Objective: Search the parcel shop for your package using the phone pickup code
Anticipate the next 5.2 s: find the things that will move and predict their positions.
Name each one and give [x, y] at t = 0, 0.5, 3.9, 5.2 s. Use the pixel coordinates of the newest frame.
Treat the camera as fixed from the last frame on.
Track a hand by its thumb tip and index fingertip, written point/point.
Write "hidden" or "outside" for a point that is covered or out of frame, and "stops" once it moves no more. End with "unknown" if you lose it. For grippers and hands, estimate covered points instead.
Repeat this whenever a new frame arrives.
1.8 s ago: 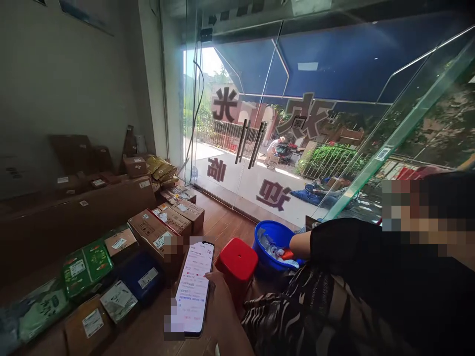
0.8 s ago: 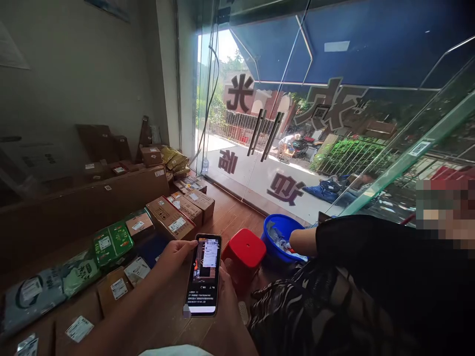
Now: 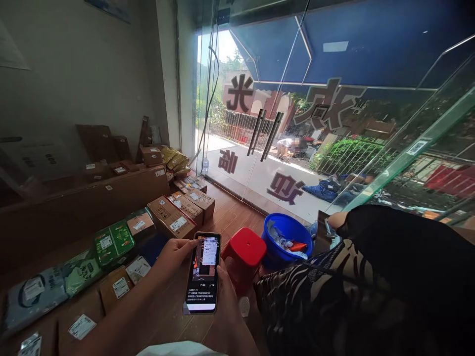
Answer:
black smartphone: [203, 272] [203, 273] [217, 166] [207, 173]
left hand: [201, 238]/[203, 251] [198, 235]/[203, 249] [204, 194]/[199, 198] [203, 196]/[197, 199]
right hand: [215, 263]/[208, 261] [215, 265]/[209, 264] [218, 164]/[217, 166] [208, 172]/[208, 174]

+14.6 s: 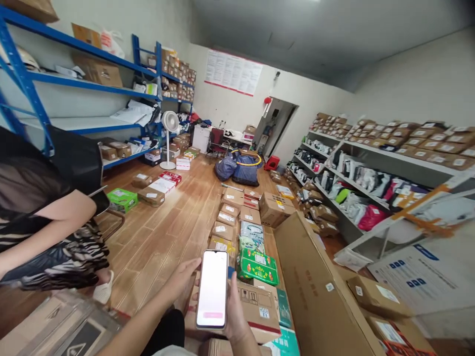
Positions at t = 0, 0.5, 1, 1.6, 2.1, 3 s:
black smartphone: [213, 289] [213, 220] [200, 186] [206, 168] [212, 155] [210, 148]
right hand: [230, 269]/[200, 276] [226, 212]/[207, 211] [209, 181]/[198, 184] [214, 165]/[203, 166] [218, 152]/[211, 154] [215, 147]/[211, 148]

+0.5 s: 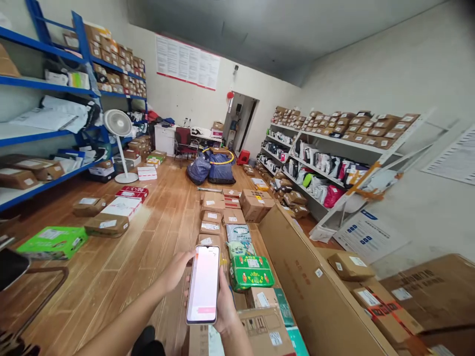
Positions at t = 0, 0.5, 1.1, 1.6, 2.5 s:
black smartphone: [203, 284] [173, 219] [177, 187] [182, 166] [178, 156]
left hand: [198, 250]/[200, 268] [181, 208]/[181, 210] [178, 175]/[179, 183] [185, 158]/[185, 163] [183, 151]/[184, 157]
right hand: [221, 263]/[191, 267] [186, 209]/[169, 215] [187, 181]/[173, 184] [189, 161]/[180, 164] [184, 154]/[180, 156]

